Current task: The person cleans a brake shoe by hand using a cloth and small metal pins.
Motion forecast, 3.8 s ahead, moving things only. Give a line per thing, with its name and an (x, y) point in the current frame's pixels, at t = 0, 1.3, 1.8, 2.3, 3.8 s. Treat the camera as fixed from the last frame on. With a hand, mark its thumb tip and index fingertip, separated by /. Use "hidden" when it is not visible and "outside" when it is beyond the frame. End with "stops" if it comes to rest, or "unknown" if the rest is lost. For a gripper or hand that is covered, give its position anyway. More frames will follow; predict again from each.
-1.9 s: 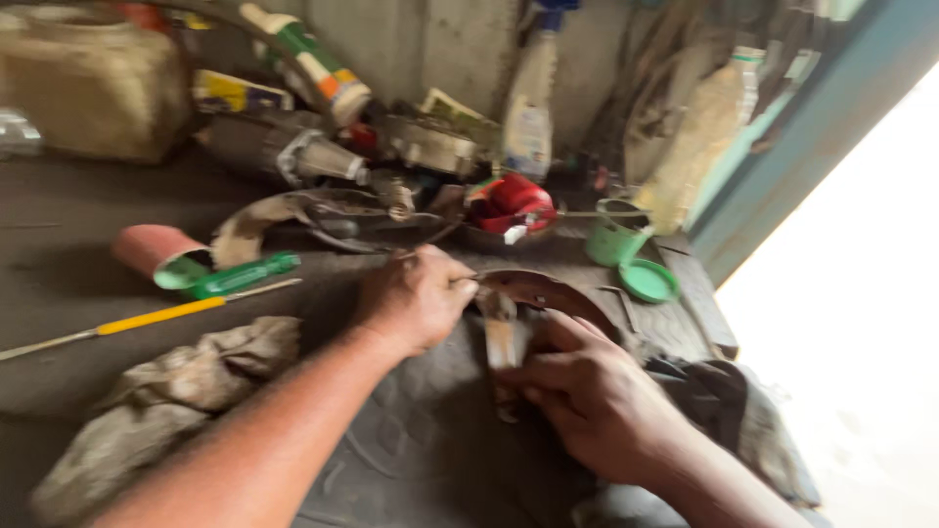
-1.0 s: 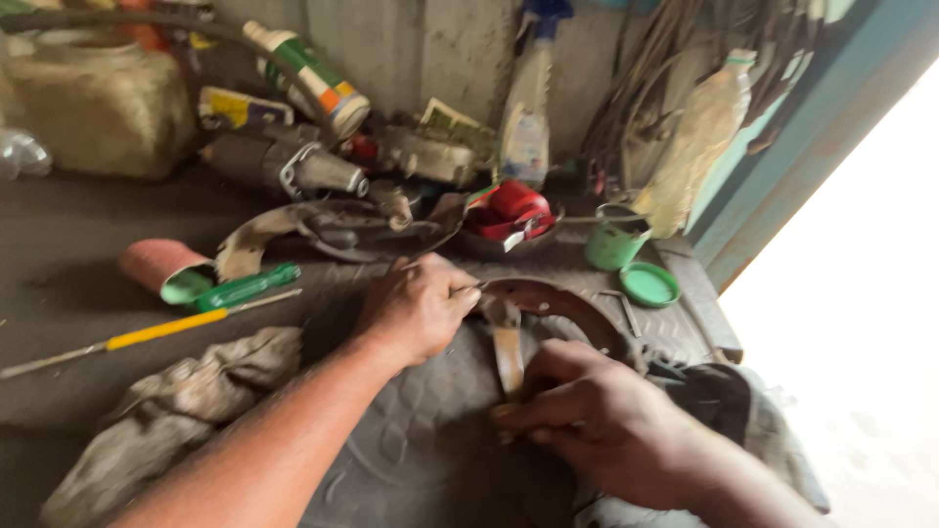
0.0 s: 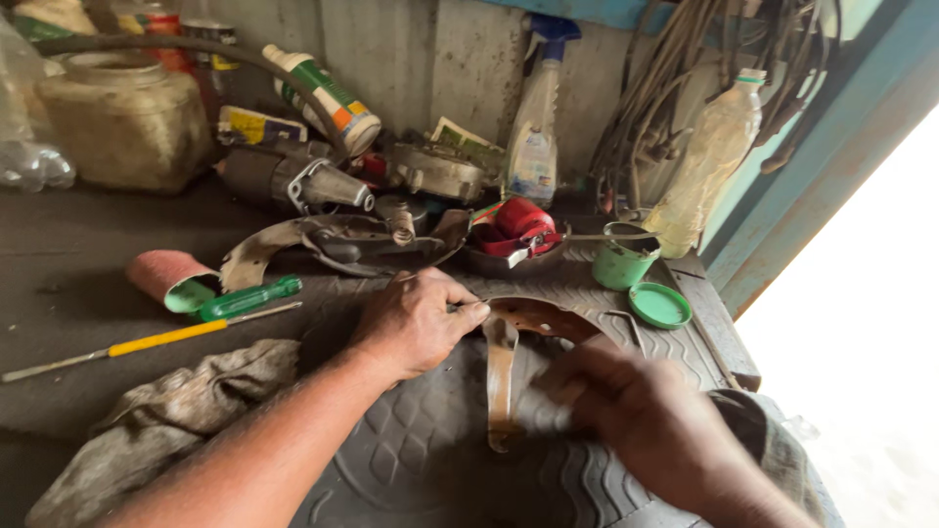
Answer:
left hand: (486, 314)/(470, 306) (506, 361)/(475, 313) (509, 363)/(479, 318) (507, 364)/(473, 313) (500, 361)/(469, 297)
right hand: (559, 395)/(543, 388) (526, 453)/(486, 437) (539, 430)/(507, 413) (524, 441)/(503, 430) (507, 418)/(511, 393)

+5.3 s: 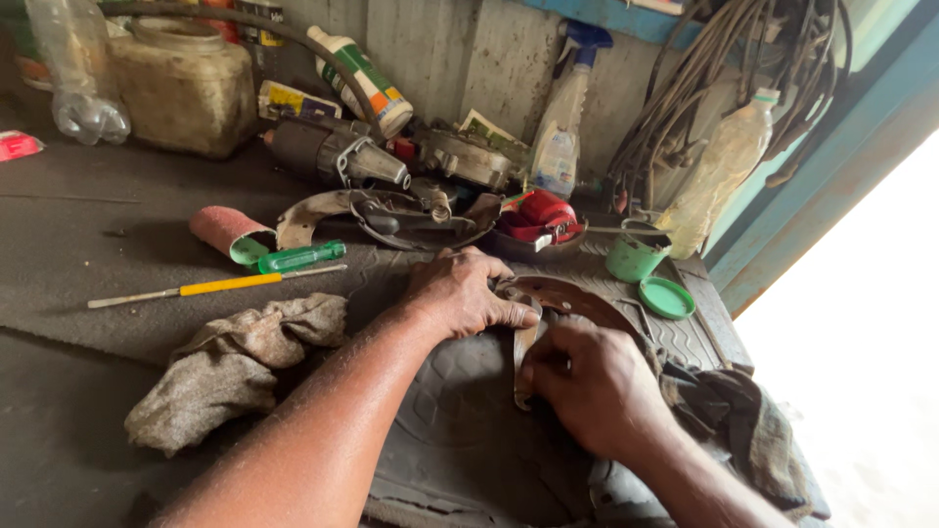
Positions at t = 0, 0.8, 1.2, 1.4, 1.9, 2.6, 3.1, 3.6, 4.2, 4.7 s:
left hand: (534, 329)/(503, 275) (534, 327)/(507, 278) (533, 328)/(507, 280) (532, 326)/(507, 281) (530, 324)/(504, 278) (538, 324)/(510, 280) (533, 323)/(506, 279) (511, 288)/(501, 275) (512, 288)/(502, 274) (518, 289)/(508, 275)
right hand: (531, 376)/(534, 367) (530, 387)/(544, 376) (535, 379)/(543, 369) (533, 380)/(557, 371) (514, 380)/(530, 372) (530, 357)/(542, 347) (537, 343)/(542, 310) (546, 335)/(532, 289) (534, 347)/(534, 296) (541, 345)/(551, 343)

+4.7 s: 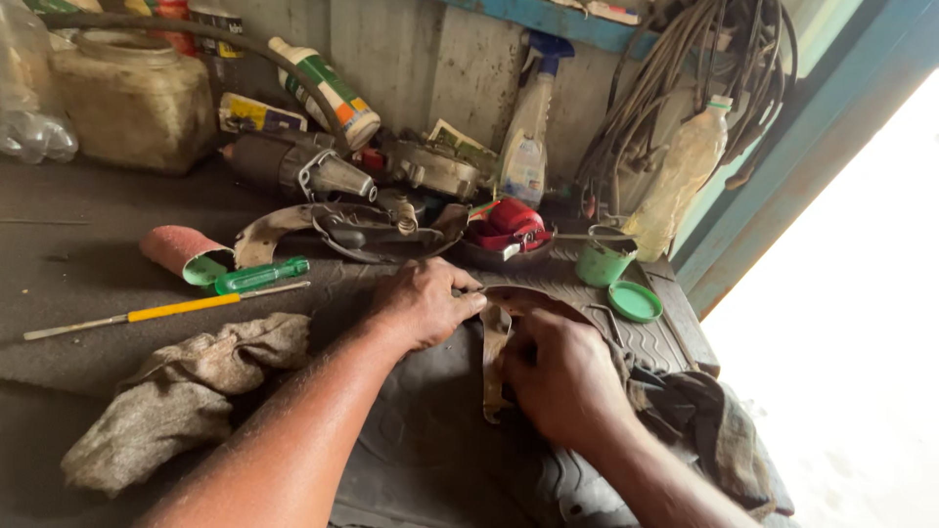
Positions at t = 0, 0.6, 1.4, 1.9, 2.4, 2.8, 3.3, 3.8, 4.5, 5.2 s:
curved metal brake shoe with lever: (519, 301) (514, 302) (514, 309) (513, 307) (515, 306) (519, 306) (520, 318) (523, 319) (531, 328) (497, 303)
small piece of brown sandpaper: hidden hidden hidden (539, 344) (546, 341) (552, 338) (558, 336) hidden hidden (582, 339)
left hand: (485, 304)/(475, 290) (480, 307)/(470, 293) (476, 303)/(467, 290) (481, 311)/(470, 293) (488, 320)/(469, 291) (488, 311)/(469, 288) (485, 318)/(466, 315) (493, 319)/(495, 302) (517, 323)/(485, 330) (493, 295)/(445, 293)
right hand: (507, 361)/(517, 358) (501, 356)/(513, 351) (585, 291)/(574, 302) (545, 345)/(540, 338) (483, 387)/(498, 377) (492, 372)/(514, 365) (556, 337)/(561, 332) (576, 332)/(588, 324) (581, 301)/(592, 295) (593, 332)/(598, 328)

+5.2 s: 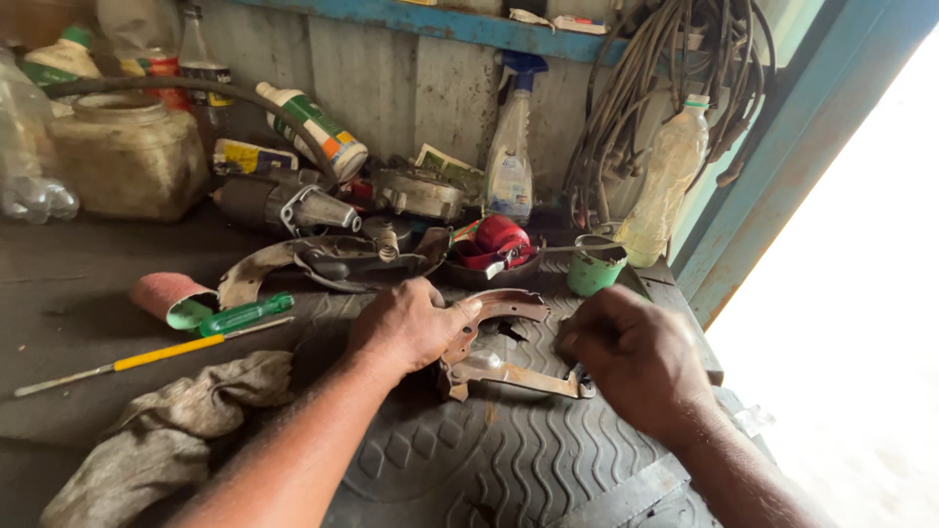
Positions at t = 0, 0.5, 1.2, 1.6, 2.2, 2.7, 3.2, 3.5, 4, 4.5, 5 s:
curved metal brake shoe with lever: (484, 315) (462, 289) (458, 296) (460, 299) (462, 299) (464, 296) (463, 301) (465, 299) (462, 309) (460, 310) (464, 299)
small piece of brown sandpaper: (566, 345) (565, 338) (518, 343) (497, 356) (489, 362) (491, 354) (495, 354) (505, 350) (538, 392) (578, 442) (578, 442)
dark grey cloth: (675, 411) (675, 411) (675, 411) (675, 411) (675, 411) (675, 411) (675, 411) (675, 411) (587, 333) (590, 319) (674, 387)
left hand: (478, 308)/(434, 310) (455, 283)/(435, 275) (456, 280)/(443, 277) (456, 280)/(445, 283) (458, 281)/(438, 287) (456, 283)/(441, 291) (457, 285)/(446, 292) (457, 284)/(444, 290) (458, 285)/(446, 286) (456, 289)/(454, 298) (460, 286)/(453, 295)
right hand: (576, 337)/(583, 333) (575, 344)/(587, 340) (521, 347)/(539, 346) (513, 342)/(528, 345) (510, 343)/(527, 344) (504, 343)/(525, 348) (513, 338)/(529, 342) (521, 335)/(536, 340) (609, 302)/(610, 309) (559, 385)/(563, 381) (529, 353)/(518, 330)

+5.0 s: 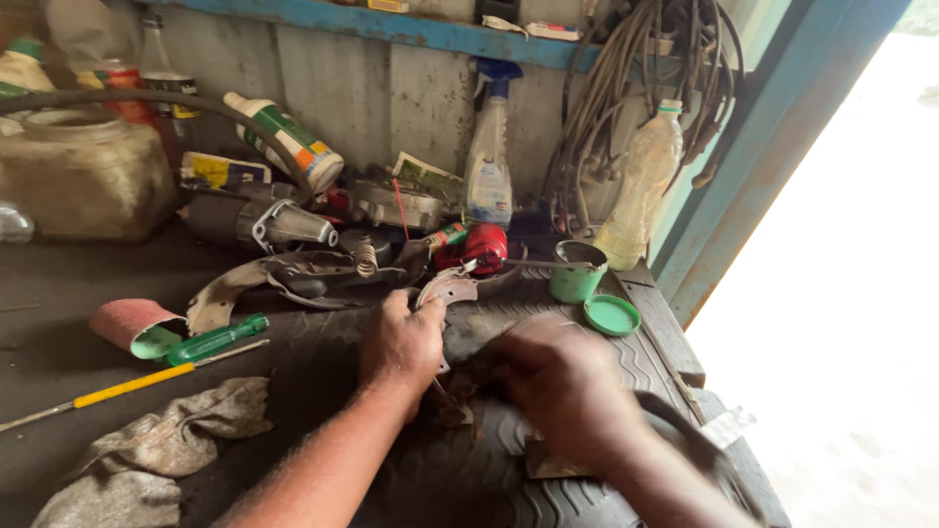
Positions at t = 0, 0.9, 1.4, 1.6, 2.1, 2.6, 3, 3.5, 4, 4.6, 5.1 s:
curved metal brake shoe with lever: (445, 311) (442, 323) (441, 321) (441, 322) (443, 323) (447, 318) (450, 317) (457, 319) stops
small piece of brown sandpaper: (555, 461) (555, 461) (556, 458) (555, 457) (556, 340) (510, 353) (515, 346) (510, 358) (503, 360) (490, 371) (493, 350)
dark grey cloth: (660, 425) (535, 347) (646, 392) stops
right hand: (512, 367)/(500, 344) (567, 356)/(566, 350) (548, 455)/(542, 418) (543, 457)/(540, 416) (554, 354)/(558, 336) (523, 375)/(512, 356) (527, 349)/(532, 353) (519, 356)/(524, 360) (511, 352)/(515, 358) (505, 373)/(508, 376) (498, 359)/(507, 368)

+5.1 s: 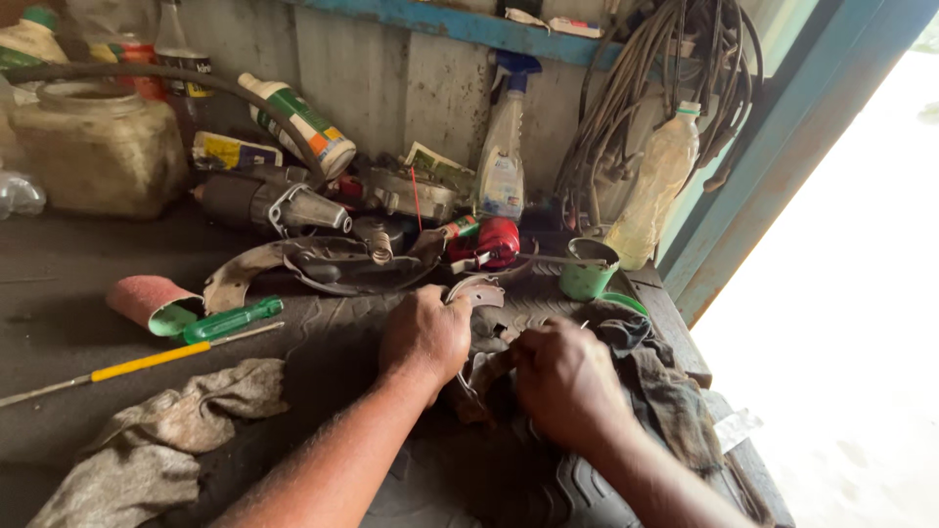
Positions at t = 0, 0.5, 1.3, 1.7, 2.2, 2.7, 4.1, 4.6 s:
small piece of brown sandpaper: (509, 339) (513, 344) (494, 339) (509, 336) (539, 314) (516, 319) (512, 330) (511, 318)
right hand: (512, 348)/(520, 358) (514, 355)/(512, 358) (506, 367)/(513, 373) (523, 355)/(524, 354) (545, 315)/(547, 312) (530, 340)/(528, 338) (536, 350)/(516, 339) (535, 352)/(516, 337)

